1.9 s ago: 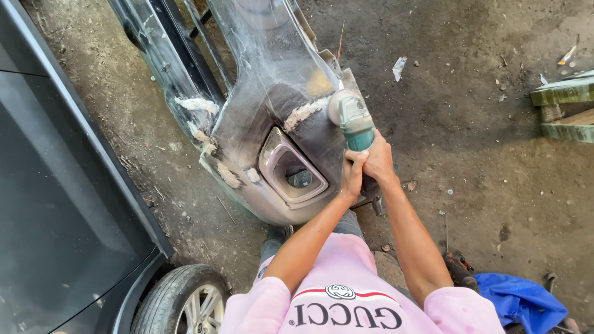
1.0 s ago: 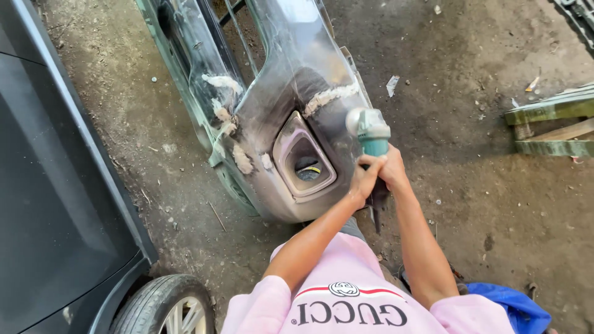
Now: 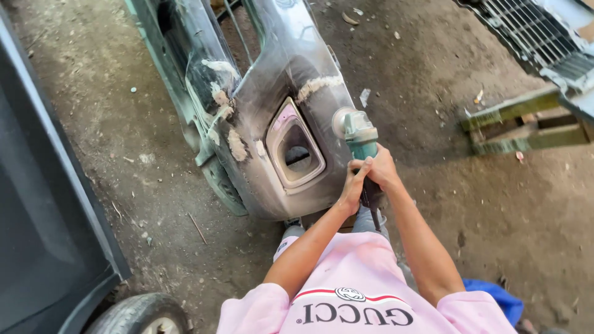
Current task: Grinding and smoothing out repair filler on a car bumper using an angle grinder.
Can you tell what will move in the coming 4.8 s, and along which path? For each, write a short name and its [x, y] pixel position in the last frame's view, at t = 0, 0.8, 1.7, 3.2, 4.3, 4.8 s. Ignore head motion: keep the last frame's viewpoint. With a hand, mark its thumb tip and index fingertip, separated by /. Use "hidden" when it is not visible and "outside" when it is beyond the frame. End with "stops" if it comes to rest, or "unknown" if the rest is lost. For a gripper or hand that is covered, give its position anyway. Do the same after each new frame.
teal angle grinder: [363, 148] [352, 159] [365, 148] [372, 145] [369, 136] [370, 137]
left hand: [368, 161]/[364, 161] [360, 169]/[362, 170] [375, 155]/[377, 159] [385, 151]/[385, 154] [381, 150]/[381, 150] [379, 147]/[379, 150]
right hand: [352, 162]/[360, 150] [353, 175]/[357, 151] [366, 164]/[364, 149] [372, 157]/[370, 144] [372, 150]/[371, 136] [371, 147]/[370, 134]

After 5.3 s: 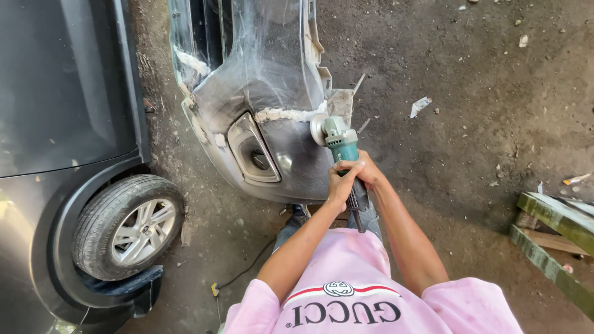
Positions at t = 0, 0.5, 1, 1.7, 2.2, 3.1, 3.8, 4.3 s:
teal angle grinder: [344, 152] [354, 132] [355, 128] [354, 121] [353, 132] [351, 147] [356, 158] [356, 163]
left hand: [361, 163]/[354, 167] [374, 138]/[347, 149] [376, 133]/[346, 152] [375, 122]/[346, 143] [371, 139]/[342, 156] [366, 158]/[351, 162] [369, 171]/[354, 173] [367, 176]/[351, 177]
right hand: [339, 164]/[340, 158] [349, 141]/[347, 141] [352, 139]/[352, 140] [350, 129]/[349, 134] [349, 143]/[348, 144] [346, 157]/[346, 154] [349, 168]/[353, 162] [348, 174]/[351, 168]

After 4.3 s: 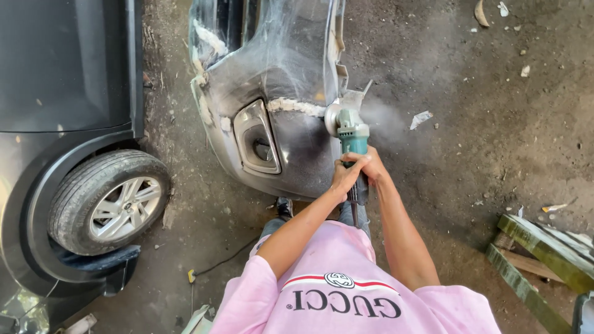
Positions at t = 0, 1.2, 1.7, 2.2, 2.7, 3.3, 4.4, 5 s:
teal angle grinder: [354, 146] [329, 161] [342, 159] [349, 141] [348, 145] [354, 147] [411, 186] [439, 266]
left hand: [365, 158]/[347, 161] [337, 178]/[337, 176] [350, 172]/[348, 171] [367, 153]/[338, 160] [366, 156]/[339, 163] [371, 154]/[344, 163] [402, 241]/[392, 238] [248, 205]/[240, 209]
right hand: [346, 156]/[348, 152] [321, 177]/[331, 159] [333, 171]/[338, 159] [344, 154]/[342, 153] [344, 157]/[341, 154] [348, 157]/[346, 156] [396, 192]/[401, 188] [423, 260]/[435, 259]

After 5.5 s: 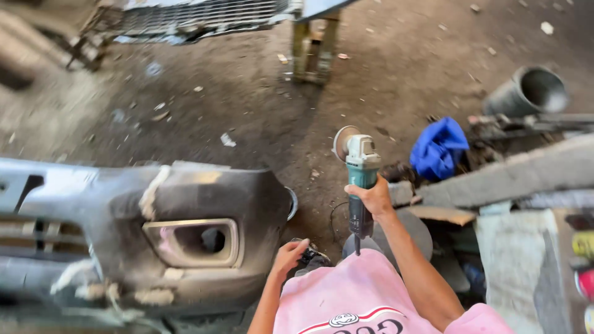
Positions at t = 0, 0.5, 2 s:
teal angle grinder: [361, 178] [364, 216] [461, 297]
left hand: [303, 244]/[301, 250] [363, 260]/[367, 246] [448, 327]/[441, 321]
right hand: [348, 188]/[356, 178] [361, 226]/[370, 215] [454, 296]/[445, 292]

